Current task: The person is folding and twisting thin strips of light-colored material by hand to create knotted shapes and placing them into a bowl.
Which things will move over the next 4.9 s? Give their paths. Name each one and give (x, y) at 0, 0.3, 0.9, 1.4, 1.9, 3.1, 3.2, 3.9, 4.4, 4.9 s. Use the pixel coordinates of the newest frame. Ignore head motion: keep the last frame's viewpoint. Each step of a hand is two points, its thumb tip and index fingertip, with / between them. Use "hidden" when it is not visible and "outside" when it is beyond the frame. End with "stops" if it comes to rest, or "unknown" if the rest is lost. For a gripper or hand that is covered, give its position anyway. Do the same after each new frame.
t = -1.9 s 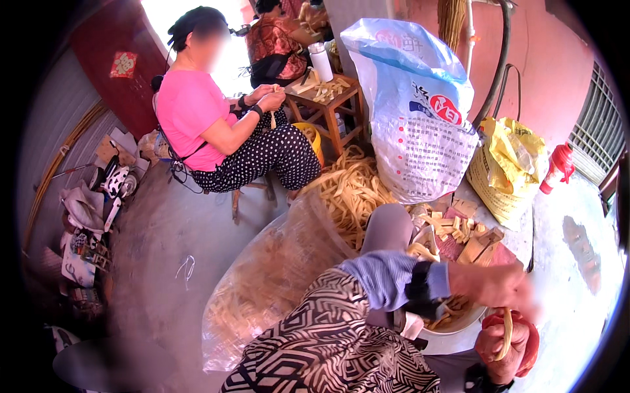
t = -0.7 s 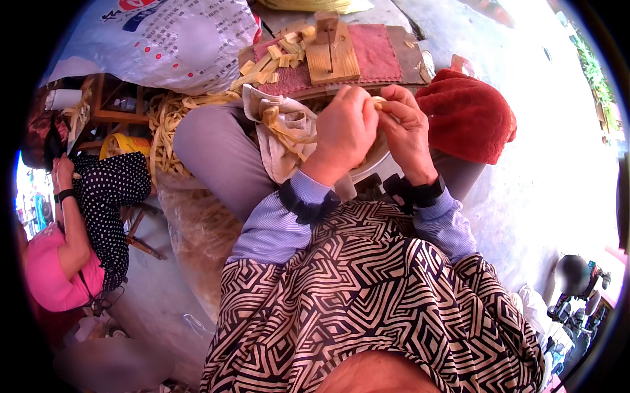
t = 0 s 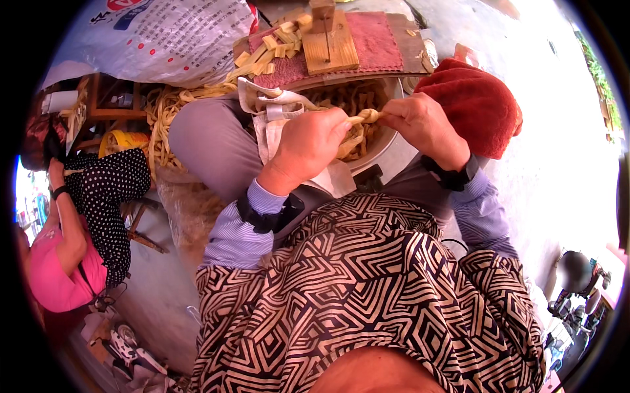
pale yellow strip: (364, 117) (359, 110) (331, 49) (335, 84) (341, 107) (369, 103) (373, 108) (372, 127) (358, 108) (338, 56)
left hand: (349, 124)/(337, 128) (352, 113)/(347, 123) (314, 48)/(314, 52) (341, 57)/(345, 58) (341, 113)/(343, 118) (359, 113)/(363, 103) (358, 114)/(368, 99) (367, 137)/(368, 149) (355, 116)/(348, 117) (323, 58)/(323, 66)
right hand: (381, 120)/(392, 118) (373, 120)/(372, 106) (353, 46)/(353, 43) (359, 86)/(351, 88) (370, 105)/(357, 71) (368, 105)/(367, 111) (369, 107)/(360, 118) (386, 105)/(385, 95) (376, 114)/(368, 101) (361, 57)/(360, 63)

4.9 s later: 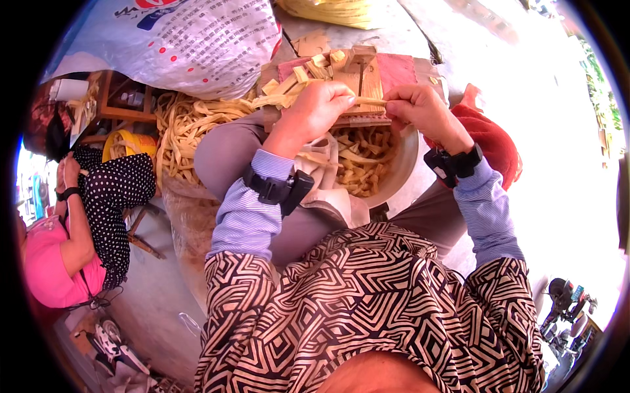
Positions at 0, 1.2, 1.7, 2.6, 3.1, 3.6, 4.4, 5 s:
pale yellow strip: (366, 100) (397, 135) (385, 138) (364, 161) (385, 157) (366, 133) (388, 163) (390, 168)
left hand: (352, 101)/(350, 107) (380, 115)/(385, 126) (374, 148)/(381, 138) (359, 176)/(363, 184) (371, 173)/(371, 176) (361, 137)/(373, 142) (386, 165)/(386, 160) (379, 167)/(379, 157)
right hand: (388, 106)/(385, 110) (386, 133)/(375, 142) (384, 137)/(384, 138) (400, 168)/(410, 143) (420, 137)/(412, 138) (368, 211)/(359, 200) (393, 158)/(389, 151) (398, 167)/(384, 161)

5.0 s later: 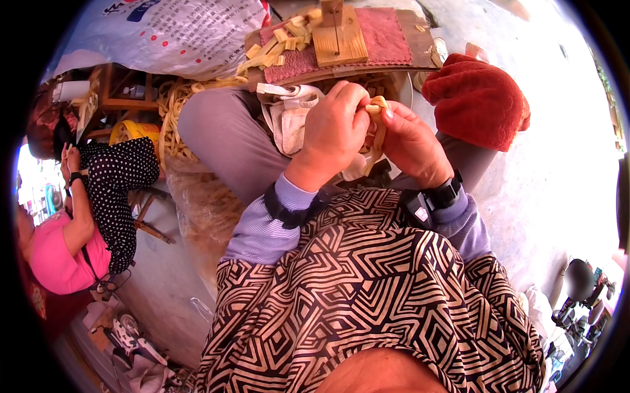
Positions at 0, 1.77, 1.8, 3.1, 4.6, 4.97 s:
pale yellow strip: (376, 108) (345, 45) (345, 46) (339, 48) hidden hidden
left hand: (364, 108)/(362, 98) (328, 47)/(327, 47) (328, 47)/(328, 47) (338, 47)/(343, 48) (302, 33)/(299, 27) (335, 44)/(350, 54)
right hand: (385, 105)/(369, 102) (364, 40)/(366, 38) (364, 41)/(366, 39) (373, 52)/(371, 50) (358, 127)/(359, 125) (378, 69)/(372, 73)

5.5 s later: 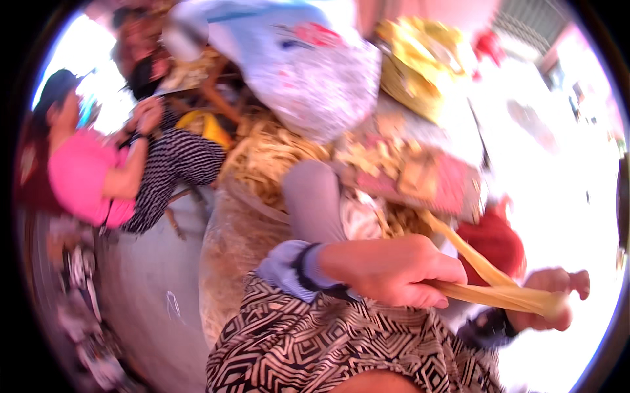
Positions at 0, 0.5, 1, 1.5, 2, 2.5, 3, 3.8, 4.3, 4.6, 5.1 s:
pale yellow strip: (497, 290) (442, 206) (471, 236) (447, 224) (415, 226) (413, 237) (442, 214) (439, 216) (421, 225) (424, 227) (431, 215)
left hand: (444, 301)/(449, 291) (443, 243)/(432, 238) (398, 248)/(397, 254) (413, 235)/(410, 235) (412, 232)/(402, 229) (423, 208)/(423, 216) (435, 230)/(442, 230) (439, 219)/(438, 211) (408, 227)/(408, 233) (410, 216)/(414, 212) (422, 222)/(421, 219)
right hand: (542, 269)/(545, 236) (449, 243)/(462, 205) (557, 236)/(553, 221) (411, 242)/(398, 247) (444, 216)/(423, 218) (414, 235)/(403, 241) (442, 215)/(441, 206) (433, 220)/(430, 216) (441, 225)/(443, 217) (433, 225)/(439, 203) (437, 220)/(437, 210)

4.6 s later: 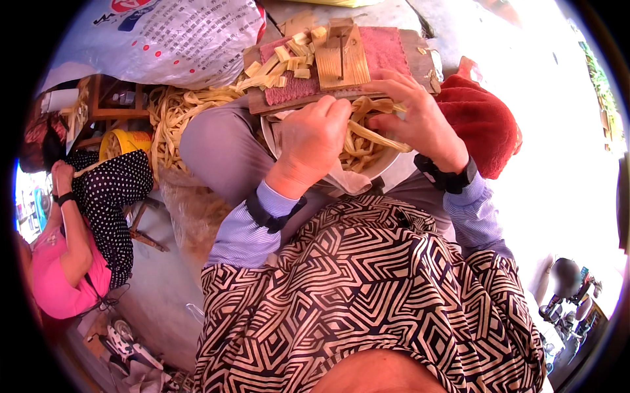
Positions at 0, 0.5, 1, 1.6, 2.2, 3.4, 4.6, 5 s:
pale yellow strip: (366, 123) (370, 105) (365, 115) (341, 66) (358, 107) (375, 103) (341, 69) (313, 130)
left hand: (342, 117)/(344, 111) (362, 118)/(358, 115) (351, 110)/(353, 123) (323, 65)/(324, 69) (354, 92)/(358, 106) (369, 107)/(363, 104) (322, 70)/(325, 72) (317, 69)/(313, 71)
right hand: (377, 117)/(373, 86) (382, 107)/(376, 95) (385, 115)/(379, 112) (368, 66)/(369, 63) (359, 95)/(365, 95) (370, 113)/(367, 108) (368, 66)/(368, 64) (369, 82)/(363, 70)

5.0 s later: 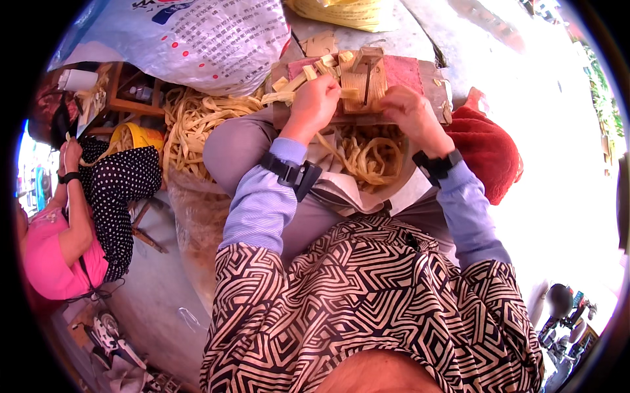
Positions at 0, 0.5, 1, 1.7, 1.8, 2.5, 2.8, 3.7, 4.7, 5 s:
pale yellow strip: (330, 149) (371, 144) (383, 125) (384, 141) (384, 142) (373, 141) (376, 141) (350, 88) (390, 114) (395, 103)
left hand: (339, 91)/(335, 92) (362, 106)/(365, 119) (381, 140)/(387, 139) (372, 150)/(377, 138) (375, 151)/(375, 144) (359, 161)/(353, 161) (366, 150)/(364, 149) (344, 83)/(339, 85) (394, 137)/(397, 131) (379, 113)/(386, 106)
right hand: (387, 108)/(382, 97) (368, 144)/(362, 158) (388, 124)/(391, 123) (383, 134)/(370, 137) (380, 138)/(371, 134) (410, 128)/(419, 99) (387, 150)/(381, 129) (385, 92)/(384, 90) (395, 119)/(389, 105) (390, 105)/(384, 114)

